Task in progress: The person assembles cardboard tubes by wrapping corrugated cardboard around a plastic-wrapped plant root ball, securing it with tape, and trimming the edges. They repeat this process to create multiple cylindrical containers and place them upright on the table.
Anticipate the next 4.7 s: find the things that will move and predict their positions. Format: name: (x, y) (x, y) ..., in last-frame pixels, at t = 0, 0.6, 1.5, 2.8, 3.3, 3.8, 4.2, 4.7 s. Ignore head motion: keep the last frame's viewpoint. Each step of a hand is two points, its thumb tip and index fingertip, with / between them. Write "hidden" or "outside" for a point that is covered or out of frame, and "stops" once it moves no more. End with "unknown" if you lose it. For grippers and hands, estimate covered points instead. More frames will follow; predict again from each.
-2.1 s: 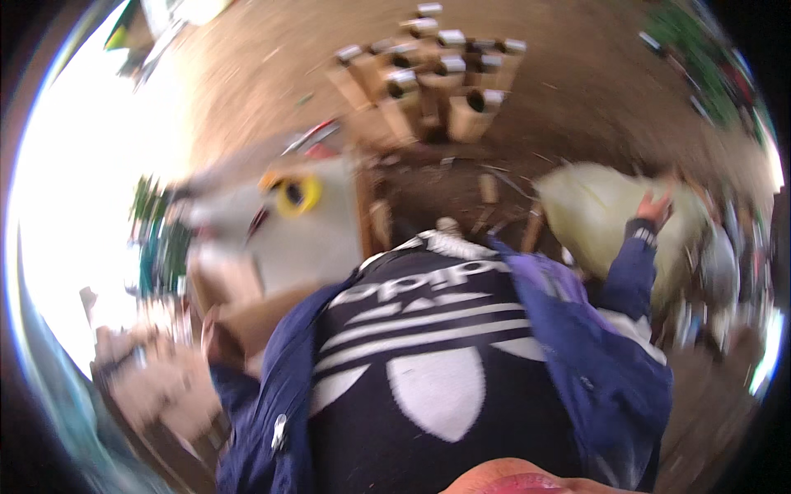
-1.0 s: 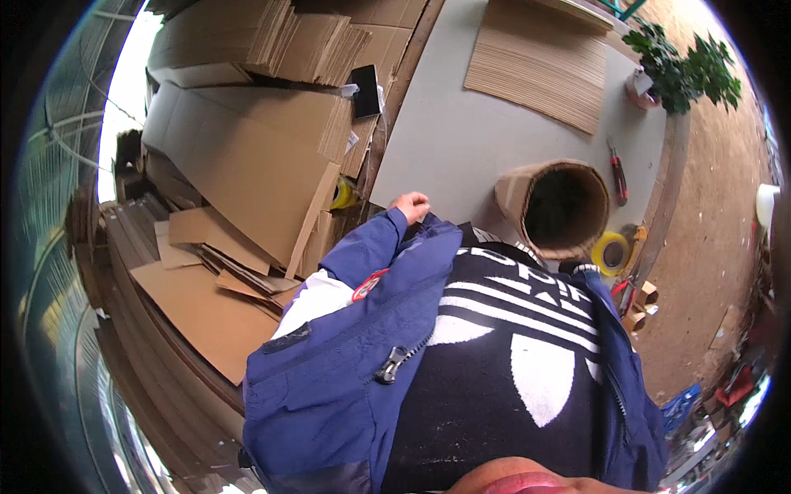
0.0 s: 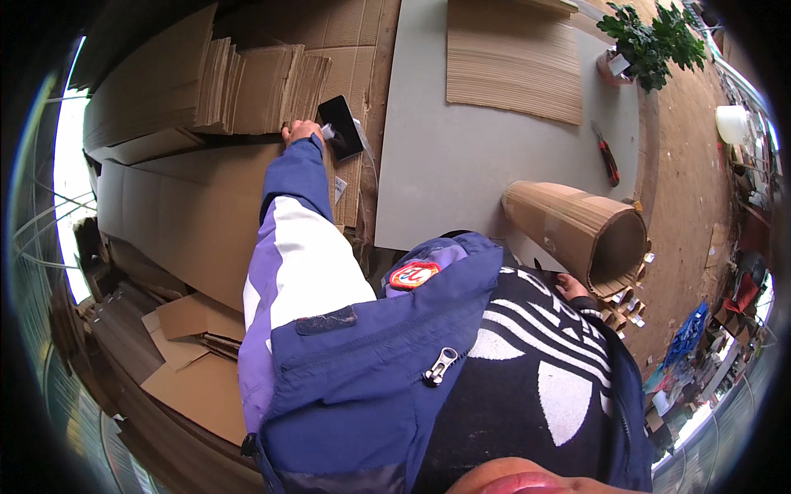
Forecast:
corrugated cardboard tube with plant inside: (576, 232) (576, 232) (601, 238) (613, 268) (656, 368) (681, 346) (671, 286) (626, 260)
white paper label: (325, 131) (615, 226) (611, 315) (642, 229) (661, 362) (672, 358) (656, 305) (618, 274)
left hand: (317, 132)/(318, 131) (592, 211)/(603, 177) (610, 217)/(632, 206) (600, 219)/(631, 198) (559, 189)/(569, 179) (525, 216)/(523, 199) (520, 232)/(511, 198) (524, 235)/(514, 204)
right hand: (566, 285)/(569, 274) (620, 241)/(647, 204) (605, 313)/(615, 299) (582, 288)/(597, 269) (620, 362)/(628, 368) (654, 347)/(656, 352) (642, 292)/(644, 296) (605, 265)/(605, 266)

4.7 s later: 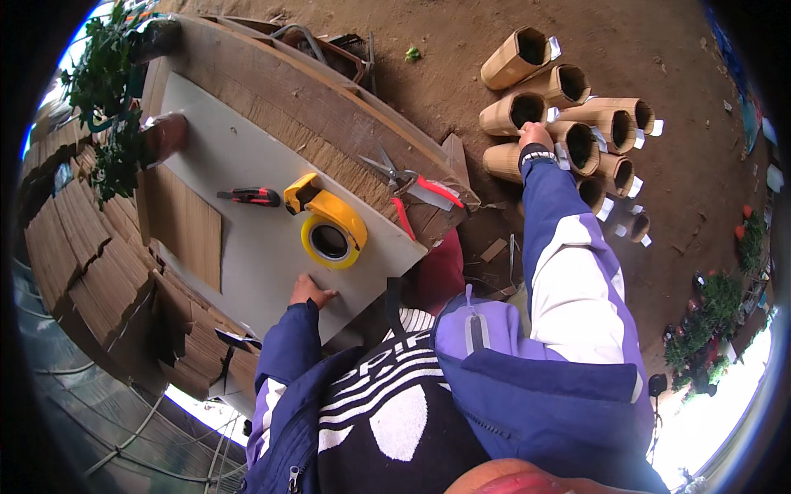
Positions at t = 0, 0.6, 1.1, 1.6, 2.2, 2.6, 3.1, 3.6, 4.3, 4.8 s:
corrugated cardboard sheet: (183, 225) (183, 225) (183, 225) (184, 225) (220, 252) (234, 240) (225, 222) stops
leafy plant with black plastic-wrapped root ball: (124, 49) (124, 49) (124, 49) (124, 49) (124, 49) (124, 49) (124, 49) (162, 21) (154, 23) (143, 137)
white paper label: hidden hidden hidden hidden hidden hidden hidden hidden (161, 25) (194, 106)
left hand: (335, 294)/(309, 280) (346, 292)/(335, 288) (286, 263)/(279, 258) (240, 247)/(217, 239) (282, 286)/(265, 276) (216, 216)/(199, 203) (204, 193)/(176, 200) (208, 202)/(178, 206) (203, 196)/(176, 204) (201, 191)/(176, 194)
right hand: (519, 130)/(524, 129) (502, 245)/(506, 242) (483, 276)/(484, 271) (444, 296)/(448, 283) (287, 257)/(269, 254) (313, 277)/(292, 273) (290, 284)/(283, 278) (199, 22)/(195, 5) (200, 22)/outside (246, 124)/(244, 72)

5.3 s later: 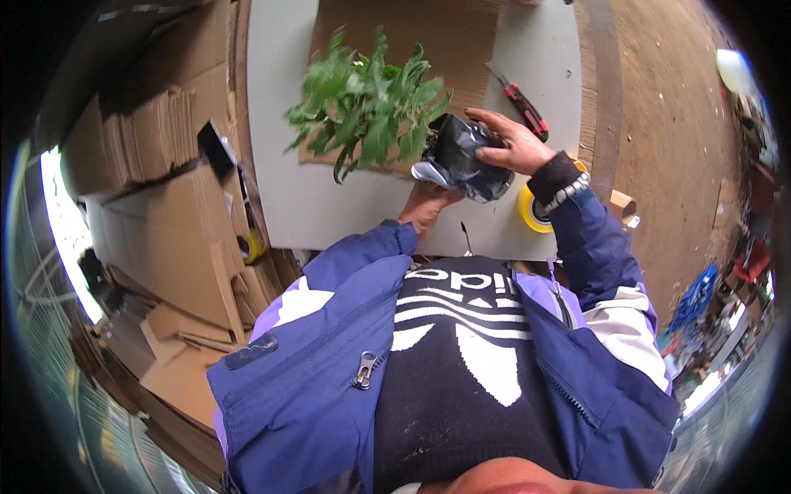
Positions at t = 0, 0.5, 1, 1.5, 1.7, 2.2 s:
corrugated cardboard sheet: (405, 62) (405, 62) (405, 62) (405, 62) (405, 62) (406, 85)
leafy plant with black plastic-wrapped root ball: (408, 123) (346, 178) (340, 153) (335, 144) (339, 149) (356, 177)
white paper label: (430, 173) (421, 167) (322, 183) (223, 195) stops
left hand: (467, 194)/(457, 161) (428, 172)/(423, 163) (326, 179)/(324, 178) (242, 184)/(247, 179) (349, 177)/(356, 175) (410, 142)/(416, 144)
right hand: (481, 156)/(469, 113) (455, 181)/(436, 117) (479, 166)/(453, 102) (485, 162)/(458, 101) (480, 164)/(459, 104) (462, 165)/(442, 105)

